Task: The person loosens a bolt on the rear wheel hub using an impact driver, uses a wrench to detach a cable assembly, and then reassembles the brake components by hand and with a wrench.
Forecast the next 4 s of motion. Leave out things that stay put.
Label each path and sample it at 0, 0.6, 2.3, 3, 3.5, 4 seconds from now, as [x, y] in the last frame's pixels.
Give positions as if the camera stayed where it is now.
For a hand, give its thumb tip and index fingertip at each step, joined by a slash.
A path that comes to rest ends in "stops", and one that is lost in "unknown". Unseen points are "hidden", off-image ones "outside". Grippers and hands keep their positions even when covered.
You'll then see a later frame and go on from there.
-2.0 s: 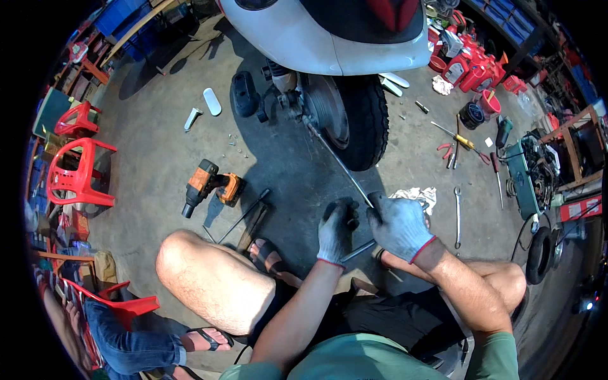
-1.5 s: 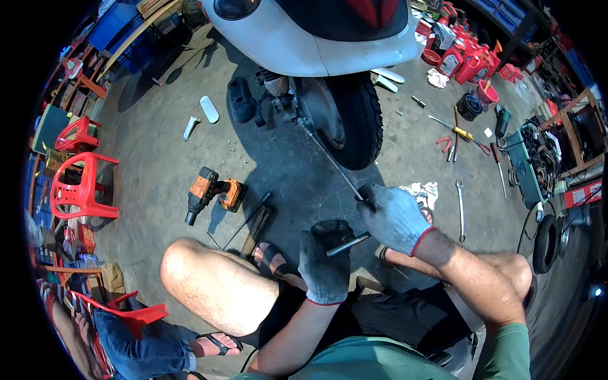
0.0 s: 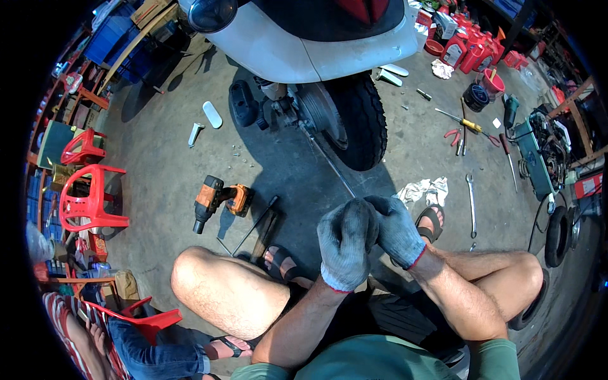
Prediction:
long steel T-handle socket wrench: [339, 175] [340, 174] [338, 218] stops
left hand: [361, 212]/[369, 221] [376, 203]/[380, 219] [312, 152]/[308, 145] [308, 151]/[303, 145] [308, 146]/[300, 144] [311, 147]/[302, 144]
right hand: [363, 209]/[356, 206] [363, 206]/[354, 206] [364, 251]/[367, 244] [367, 250]/[369, 243] [364, 245]/[368, 238] [366, 242]/[368, 239]

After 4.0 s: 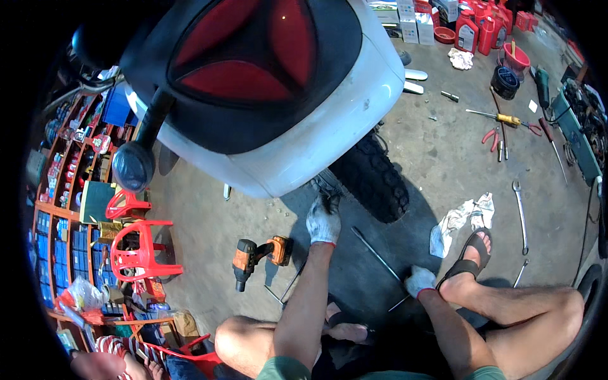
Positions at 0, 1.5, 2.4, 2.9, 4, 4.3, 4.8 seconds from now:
brake arm with cable and spring: [329, 193] [334, 196] [362, 174] [369, 173] [373, 169] [372, 170] [360, 178]
left hand: [334, 196]/[326, 193] [335, 198]/[328, 194] [344, 190]/[338, 188] [342, 190]/[331, 187] [345, 190]/[333, 186] [347, 190]/[335, 187] [342, 190]/[336, 185]
right hand: [411, 277]/[413, 273] [412, 277]/[414, 272] [426, 269]/[428, 260] [430, 268]/[434, 265] [421, 271]/[428, 266] [425, 268]/[428, 262] [357, 207]/[353, 195]

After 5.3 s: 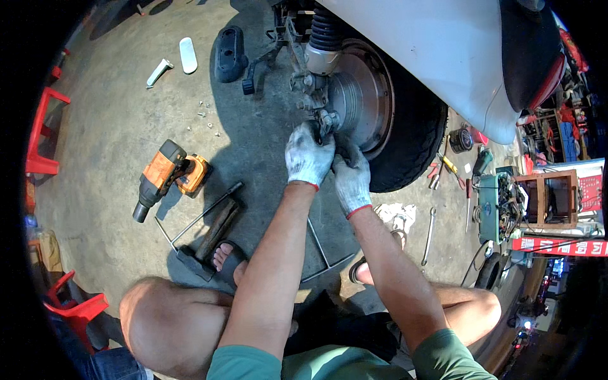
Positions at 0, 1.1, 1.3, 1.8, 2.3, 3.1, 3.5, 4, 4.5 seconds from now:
small silver bolt: hidden hidden hidden hidden hidden hidden hidden [297, 133] [309, 146]
left hand: [327, 135]/[318, 127] [321, 140]/[324, 127] [317, 127]/[322, 123] [319, 121]/[328, 122] [324, 127]/[326, 130] [232, 140]/[225, 137] [213, 127]/[209, 124] [298, 137]/[296, 127] [305, 152]/[304, 145]
right hand: [336, 155]/[338, 137] [323, 157]/[325, 134] [319, 159]/[322, 134] [321, 154]/[323, 132] [328, 152]/[331, 133] [327, 229]/[324, 220] [324, 239]/[321, 230] [326, 202]/[323, 192] [328, 191]/[325, 181]

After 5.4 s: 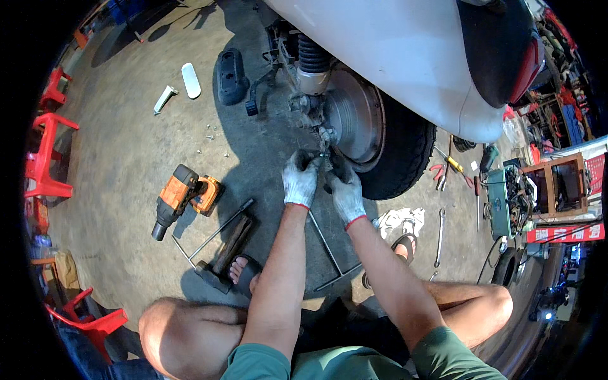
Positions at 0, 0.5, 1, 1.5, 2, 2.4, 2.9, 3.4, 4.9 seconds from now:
left hand: [318, 159]/[315, 154] [319, 159]/[319, 153] [313, 153]/[315, 150] [318, 144]/[322, 142] [321, 145]/[321, 145] [312, 146]/[316, 143] [317, 147]/[323, 142] [315, 142]/[321, 141] [315, 137]/[321, 135]
right hand: [329, 174]/[332, 158] [328, 169]/[330, 154] [332, 171]/[339, 153] [322, 163]/[326, 150] [327, 165]/[329, 154] [325, 166]/[336, 154] [328, 163]/[343, 151] [324, 163]/[340, 154] [323, 163]/[334, 150]

